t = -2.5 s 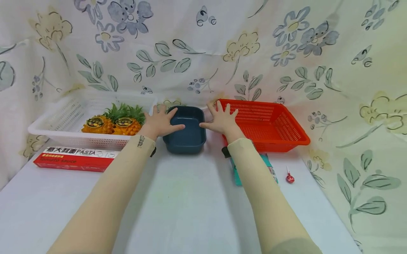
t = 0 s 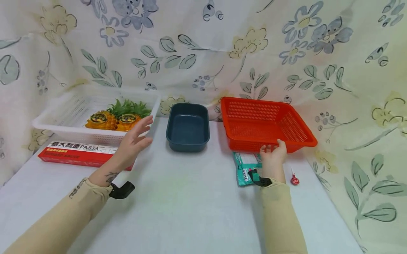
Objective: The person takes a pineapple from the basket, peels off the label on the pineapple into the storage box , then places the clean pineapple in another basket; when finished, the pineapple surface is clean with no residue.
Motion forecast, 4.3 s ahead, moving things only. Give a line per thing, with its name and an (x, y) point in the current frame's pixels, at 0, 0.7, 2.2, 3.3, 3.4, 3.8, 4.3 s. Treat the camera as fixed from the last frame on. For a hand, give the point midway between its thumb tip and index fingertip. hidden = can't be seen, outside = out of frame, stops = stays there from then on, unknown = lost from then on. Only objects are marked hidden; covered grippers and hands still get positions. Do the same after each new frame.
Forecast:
left hand: (152, 126) (142, 105) (141, 113) (140, 120) (139, 120) (138, 122) (136, 120)

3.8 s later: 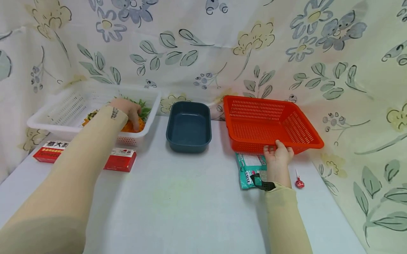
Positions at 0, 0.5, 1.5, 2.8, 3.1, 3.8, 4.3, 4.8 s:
small pineapple: (134, 121) (133, 120) (129, 112) (166, 129) (177, 152) (185, 182) stops
left hand: (137, 121) (134, 120) (134, 108) (158, 132) (168, 158) (175, 189) (175, 190) (181, 187)
right hand: (285, 142) (285, 142) (285, 141) (286, 142) (286, 142) (285, 142) (285, 137) (214, 152)

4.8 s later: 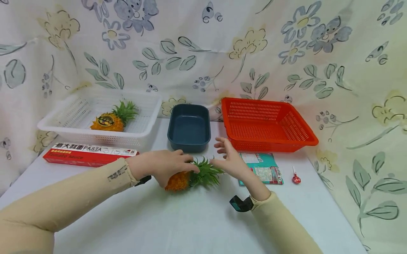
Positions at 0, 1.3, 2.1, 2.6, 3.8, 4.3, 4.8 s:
small pineapple: (186, 177) (184, 172) (187, 163) (187, 160) stops
round black and gold label with white back: hidden (176, 163) (180, 155) (181, 152) stops
left hand: (182, 182) (173, 171) (177, 164) (178, 160) stops
right hand: (212, 149) (205, 169) (207, 164) (209, 154) (182, 144) (181, 146) (182, 150)

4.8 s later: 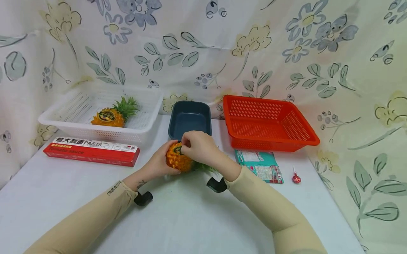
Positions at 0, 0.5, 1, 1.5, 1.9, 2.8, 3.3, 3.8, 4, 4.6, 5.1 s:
small pineapple: (185, 158) (189, 157) (189, 158) (190, 158) (188, 158) (188, 157) (187, 156) (187, 157) (187, 158) (192, 170) (203, 177)
round black and gold label with white back: (179, 150) (184, 119) (188, 127) (191, 135) stops
left hand: (179, 156) (179, 157) (179, 157) (179, 157) (178, 156) (150, 145) (85, 123) stops
right hand: (183, 147) (189, 119) (193, 123) (191, 125) (179, 139) (174, 157) (175, 158) (174, 158) (174, 159) (184, 177) (199, 185)

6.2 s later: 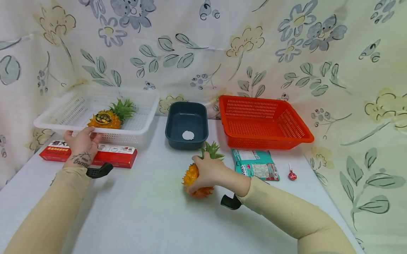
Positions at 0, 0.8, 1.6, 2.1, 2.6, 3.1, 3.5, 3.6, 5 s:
small pineapple: (200, 176) (207, 179) (222, 107) (249, 91) (245, 109) (238, 117) (248, 124) stops
right hand: (188, 175) (201, 183) (224, 113) (249, 94) (243, 112) (237, 118) (232, 116) (232, 115) (282, 140)

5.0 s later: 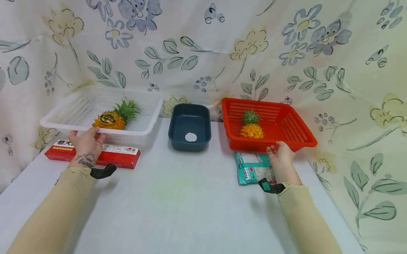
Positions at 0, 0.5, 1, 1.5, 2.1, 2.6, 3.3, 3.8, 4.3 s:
left hand: (85, 125) (84, 125) (64, 116) (83, 81) (123, 100) (123, 112) (122, 114) (115, 118) (117, 120)

